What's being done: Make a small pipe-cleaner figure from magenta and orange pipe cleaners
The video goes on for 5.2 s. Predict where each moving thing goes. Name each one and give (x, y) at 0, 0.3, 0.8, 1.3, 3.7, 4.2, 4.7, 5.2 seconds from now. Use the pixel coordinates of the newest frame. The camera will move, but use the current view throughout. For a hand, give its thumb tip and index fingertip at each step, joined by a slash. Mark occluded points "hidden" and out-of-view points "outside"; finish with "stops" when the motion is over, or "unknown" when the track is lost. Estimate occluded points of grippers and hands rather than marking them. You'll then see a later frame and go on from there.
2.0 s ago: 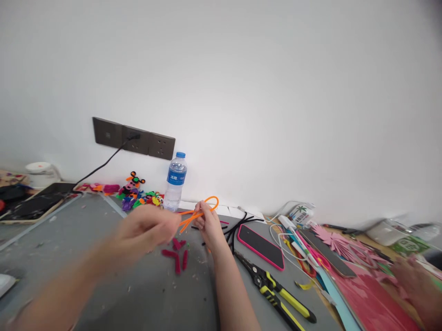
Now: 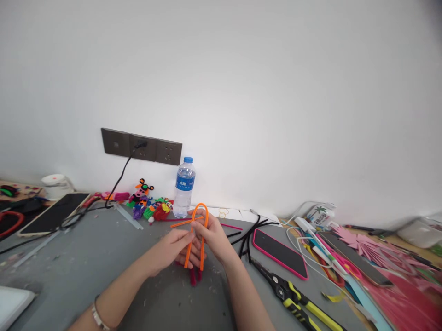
orange pipe cleaner: (201, 206) (203, 208) (208, 211) (211, 210) (178, 202) (175, 203) stops
yellow and black pliers: (287, 293) (287, 293) (287, 293) (287, 293) (287, 293) (253, 240) (232, 207) (199, 217)
left hand: (199, 231)/(201, 249) (200, 234)/(202, 251) (202, 239)/(204, 250) (203, 251)/(204, 258) (175, 226)/(175, 231) (176, 223)/(176, 228) (175, 217)/(176, 224) (179, 214)/(178, 223)
right hand: (191, 221)/(190, 218) (188, 223)/(192, 229) (186, 230)/(199, 233) (188, 227)/(204, 230) unknown

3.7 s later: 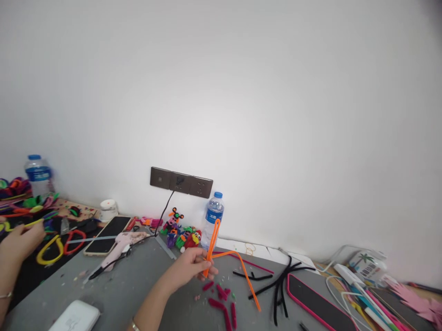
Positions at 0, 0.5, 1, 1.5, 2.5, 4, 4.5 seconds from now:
orange pipe cleaner: (215, 237) (210, 237) (208, 234) (210, 236) (206, 245) (205, 230) (210, 233)
yellow and black pliers: (304, 326) (280, 278) (265, 245) (230, 251) (222, 258) (222, 256) (226, 255)
left hand: (215, 262)/(212, 266) (214, 259)/(211, 262) (213, 252)/(210, 257) (216, 249)/(213, 258) (214, 256)/(212, 270) (205, 243)/(205, 255) (204, 246)/(205, 256)

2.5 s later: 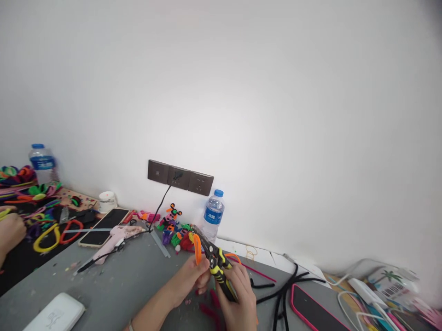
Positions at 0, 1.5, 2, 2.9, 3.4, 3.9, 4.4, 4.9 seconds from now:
orange pipe cleaner: (198, 246) (201, 230) (207, 234) (207, 240) (212, 279) stops
orange pipe cleaner: (235, 257) (235, 257) (235, 257) (235, 257) (235, 257) (238, 257) (233, 234) (228, 240)
yellow and black pliers: (217, 261) (218, 260) (226, 262) (263, 254) (287, 255) (276, 257) (272, 273) (265, 272)
left hand: (207, 259)/(205, 274) (200, 244)/(199, 256) (199, 246)/(199, 257) (197, 248)/(198, 255) (198, 261)/(196, 271) (198, 260)/(201, 263) (194, 249)/(197, 254) (196, 254)/(199, 259)
right hand: (220, 277)/(218, 275) (230, 270)/(221, 287) (231, 266)/(223, 283) (259, 262)/(254, 277) (274, 263)/(273, 264) (262, 262)/(272, 280) (257, 275)/(266, 293) (252, 281)/(255, 287)

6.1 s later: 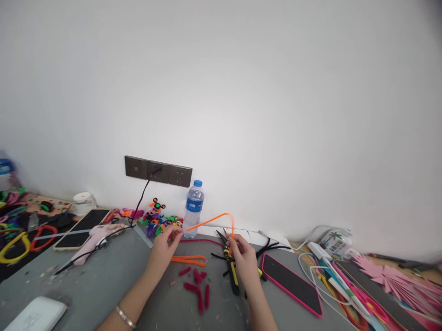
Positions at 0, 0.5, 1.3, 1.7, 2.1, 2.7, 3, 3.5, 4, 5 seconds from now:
orange pipe cleaner: (229, 214) (260, 211) (213, 214) (213, 214) (215, 223) (214, 227) (214, 227) (217, 242) (218, 264) (198, 277)
left hand: (180, 233)/(182, 233) (169, 225)/(171, 215) (176, 231)/(175, 234) (189, 241)/(194, 240) (200, 245)/(200, 253) (206, 256)/(210, 244) (207, 258)/(212, 247) (211, 266)/(212, 247) (208, 277)/(210, 251) (191, 288)/(195, 299)
right hand: (230, 236)/(226, 239) (247, 233)/(240, 234) (221, 239)/(214, 238) (221, 239)/(214, 240) (205, 249)/(206, 250) (204, 251)/(205, 247) (203, 251)/(206, 246) (205, 251)/(200, 248) (209, 271)/(212, 271) (217, 259)/(217, 263)

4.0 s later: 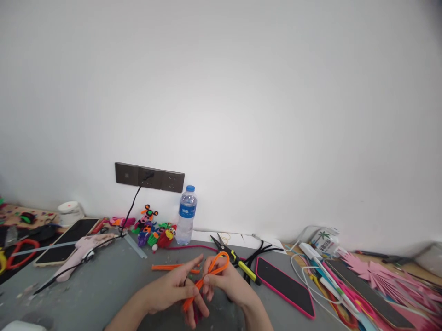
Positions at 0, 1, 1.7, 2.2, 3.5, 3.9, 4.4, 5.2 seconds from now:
orange pipe cleaner: (211, 271) (191, 285) (179, 235) (182, 236) (186, 236) (190, 240) (190, 238) (178, 263)
yellow and black pliers: (233, 257) (233, 257) (226, 258) (253, 241) (210, 265) (213, 258) (210, 257) (244, 243)
left hand: (200, 285)/(204, 258) (183, 298)/(188, 310) (178, 247)/(180, 254) (179, 249)/(182, 256) (179, 245)/(182, 252) (178, 249)/(184, 251) (174, 247)/(182, 248) (162, 264)/(173, 253)
right hand: (202, 279)/(206, 279) (210, 266)/(211, 270) (226, 266)/(231, 246) (253, 239)/(255, 235) (217, 264)/(201, 264) (219, 256)/(206, 255) (208, 262)/(207, 260) (235, 246)/(249, 224)

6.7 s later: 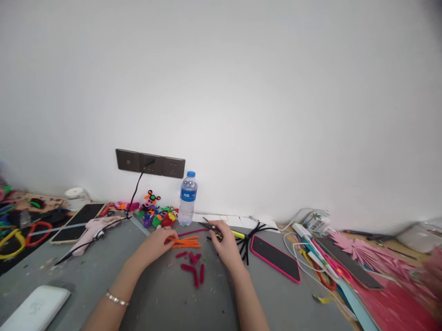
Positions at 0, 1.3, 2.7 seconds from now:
orange pipe cleaner: (184, 241) (194, 231) (207, 234)
left hand: (173, 241)/(178, 243) (184, 235)/(186, 242) (191, 231)/(187, 235)
right hand: (213, 231)/(208, 224) (196, 235)/(192, 231) (200, 234)/(197, 236)

